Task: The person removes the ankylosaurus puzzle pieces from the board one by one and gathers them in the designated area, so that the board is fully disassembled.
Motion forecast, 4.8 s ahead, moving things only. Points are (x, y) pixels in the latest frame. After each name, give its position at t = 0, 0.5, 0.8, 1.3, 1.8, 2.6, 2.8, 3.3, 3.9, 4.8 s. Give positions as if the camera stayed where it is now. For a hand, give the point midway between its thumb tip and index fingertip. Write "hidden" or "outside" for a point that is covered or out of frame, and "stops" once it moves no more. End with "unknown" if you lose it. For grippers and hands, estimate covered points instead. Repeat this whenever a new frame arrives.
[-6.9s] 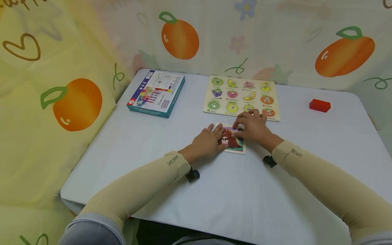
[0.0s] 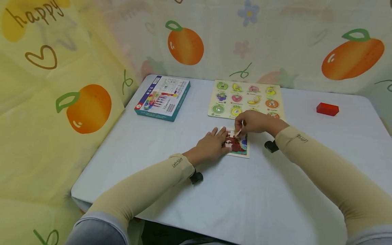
pink and brown jigsaw piece: (238, 133) (270, 137) (285, 144) (296, 145) (300, 145) hidden hidden hidden hidden (299, 145)
white and green corner jigsaw piece: (244, 135) (244, 135) (244, 135) (244, 135) (244, 135) (244, 135) (244, 135) (244, 135) (245, 135) (281, 143)
right hand: (235, 133) (266, 136) (280, 141) (291, 142) (296, 143) (248, 134) (240, 136) (239, 137) (240, 138) (276, 140)

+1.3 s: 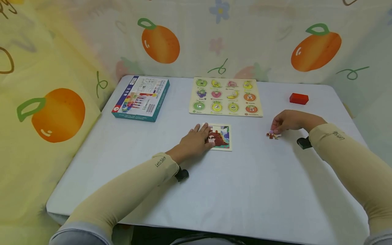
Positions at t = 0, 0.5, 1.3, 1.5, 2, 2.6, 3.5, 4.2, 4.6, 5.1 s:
white and green corner jigsaw piece: (225, 129) (225, 129) (225, 129) (225, 129) (225, 129) (226, 130) (260, 134) (262, 134) (262, 134) hidden
right hand: (268, 132) (273, 133) (229, 129) (221, 131) (221, 132) (222, 133) (255, 131) (259, 132) (255, 129) (217, 126)

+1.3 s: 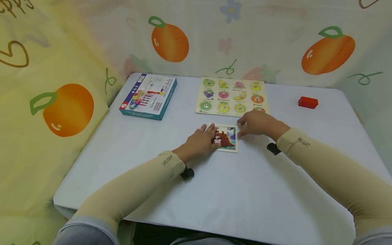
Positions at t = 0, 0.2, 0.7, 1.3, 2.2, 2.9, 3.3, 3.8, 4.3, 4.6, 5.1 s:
white and green corner jigsaw piece: (232, 131) (232, 131) (232, 130) (233, 131) (267, 137) (269, 137) (269, 137) hidden hidden hidden hidden
right hand: (236, 130) (228, 132) (227, 133) (228, 134) (262, 134) (266, 135) (262, 131) (224, 127) (219, 128) (224, 134) (228, 139)

